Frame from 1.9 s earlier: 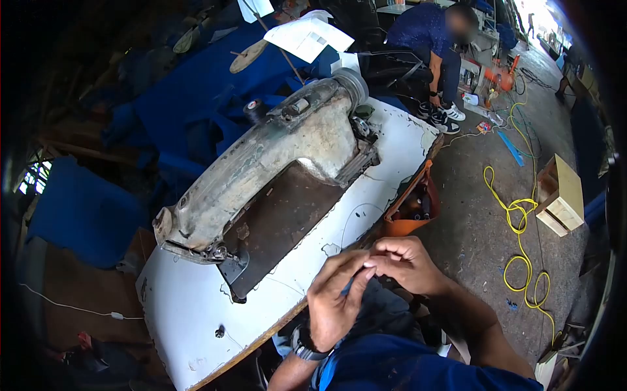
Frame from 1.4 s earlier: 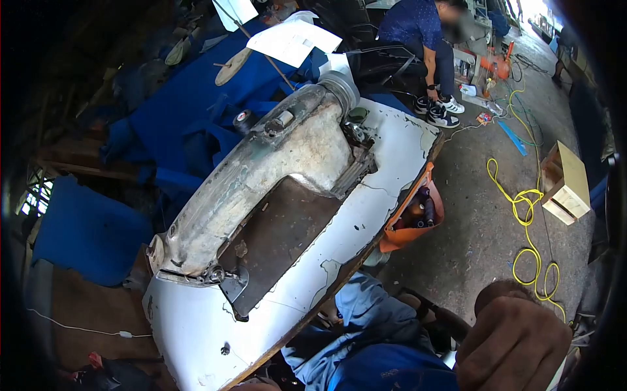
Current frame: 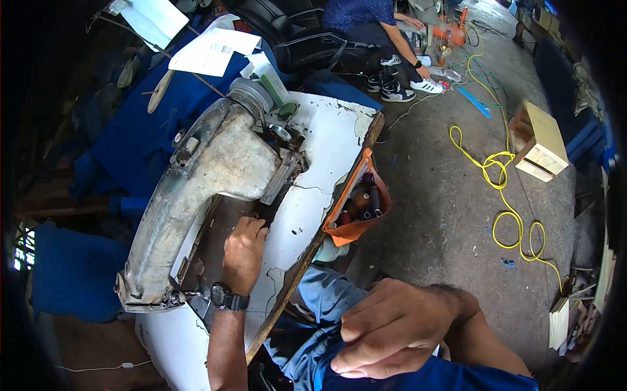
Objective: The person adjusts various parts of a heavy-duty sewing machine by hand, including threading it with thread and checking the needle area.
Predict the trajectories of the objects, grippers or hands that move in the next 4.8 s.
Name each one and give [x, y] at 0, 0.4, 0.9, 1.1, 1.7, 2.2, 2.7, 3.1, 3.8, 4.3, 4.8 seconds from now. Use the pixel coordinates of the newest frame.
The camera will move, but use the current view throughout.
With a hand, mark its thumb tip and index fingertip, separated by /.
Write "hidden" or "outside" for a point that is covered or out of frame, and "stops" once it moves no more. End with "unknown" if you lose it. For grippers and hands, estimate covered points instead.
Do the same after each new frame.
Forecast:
small metal bobbin: hidden [257, 267] [239, 298] [234, 307] [244, 303] [237, 305] [254, 298] [254, 298] [262, 298] [259, 306] [276, 193]
thin dark sewing thread: [279, 318] [252, 309] [234, 302] [230, 308] [226, 306] hidden hidden hidden hidden hidden [316, 178]
left hand: [262, 230]/[263, 220] [249, 277]/[246, 262] [215, 310]/[229, 293] [216, 317]/[228, 298] [239, 316]/[228, 302] [233, 316]/[225, 309] [249, 311]/[242, 301] [249, 307]/[243, 297] [258, 311]/[254, 299] [239, 307]/[233, 260] [282, 337]/[281, 334]
right hand: [355, 371]/[339, 359] [291, 290]/[292, 289] [234, 306]/[235, 306] [232, 309]/[235, 309] [221, 305]/[219, 303] [250, 317]/[252, 314] [258, 292]/[260, 286] [262, 320]/[265, 316] [252, 292]/[255, 286] [261, 318]/[245, 309] [307, 105]/[307, 110]

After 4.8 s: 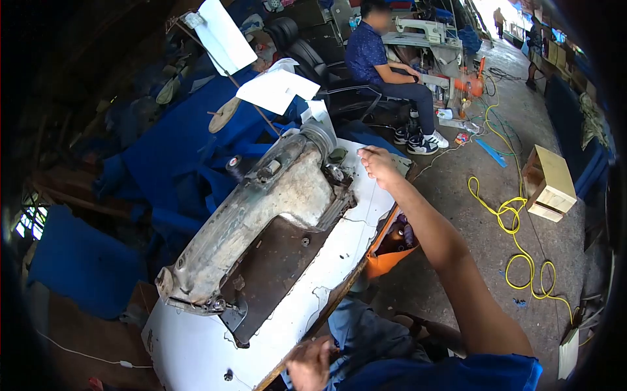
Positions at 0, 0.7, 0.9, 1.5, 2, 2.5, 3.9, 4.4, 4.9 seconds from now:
small metal bobbin: [338, 218] [345, 155] [343, 159] [339, 167] [336, 175] stops
thin dark sewing thread: [368, 210] [345, 233] [347, 232] [346, 235] [347, 238] [346, 239] [345, 239] [336, 264] [343, 246]
left hand: [325, 345]/[322, 344] [290, 345]/[286, 341] [290, 345]/[285, 341] [291, 346]/[287, 341] [289, 351]/[285, 347] [293, 350]/[289, 347] [292, 351]/[290, 348] [293, 349]/[286, 348] [293, 350]/[289, 355]
right hand: [359, 151]/[358, 156] [344, 158]/[344, 161] [344, 160]/[342, 163] [329, 169]/[347, 161] [352, 165]/[353, 169] stops

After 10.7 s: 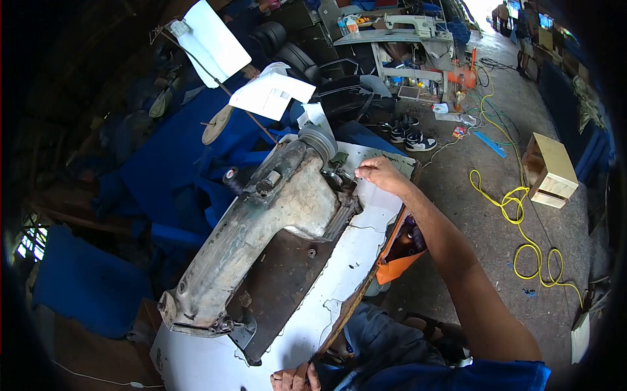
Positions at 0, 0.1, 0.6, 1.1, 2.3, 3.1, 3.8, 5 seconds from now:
left hand: [310, 367]/[307, 365] [310, 367]/[307, 365] [310, 367]/[307, 366] [310, 367]/[304, 362] [310, 367]/[305, 363] [309, 367]/[305, 362] [307, 367]/[304, 360] [290, 387]/[286, 381]
right hand: [356, 172]/[359, 178] [355, 172]/[359, 177] [356, 172]/[359, 178] [356, 172]/[359, 178] [357, 170]/[359, 177] [356, 172]/[358, 178] [354, 169]/[353, 175] [357, 164]/[351, 162]

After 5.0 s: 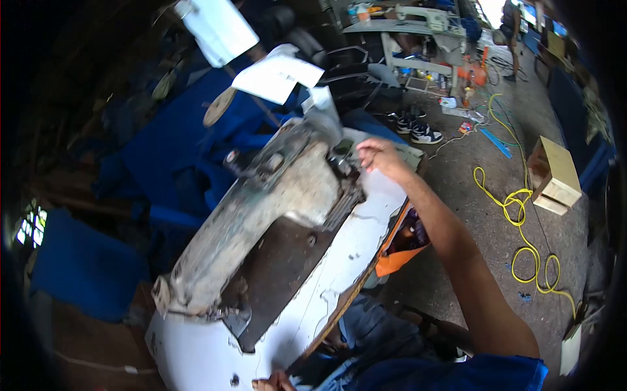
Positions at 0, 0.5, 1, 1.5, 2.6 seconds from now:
left hand: [283, 377]/[279, 372] outside outside outside unknown
right hand: [362, 152]/[357, 149] [325, 268]/[322, 267] outside outside outside

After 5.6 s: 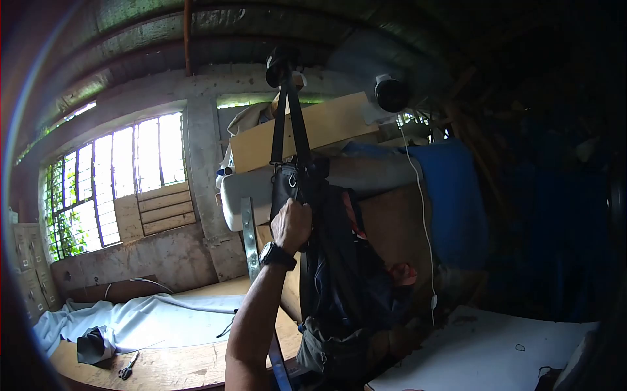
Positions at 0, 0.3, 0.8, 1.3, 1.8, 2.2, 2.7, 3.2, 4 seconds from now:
small black sling bag: [298, 191] [297, 204] [297, 204] [294, 202] [291, 201] [289, 201] [285, 200] stops
left hand: [307, 206]/[297, 213] [291, 237]/[283, 245] [289, 238]/[284, 242] [276, 208]/[273, 201] [289, 189]/[290, 193] [286, 185]/[293, 189] [280, 186]/[282, 185] stops

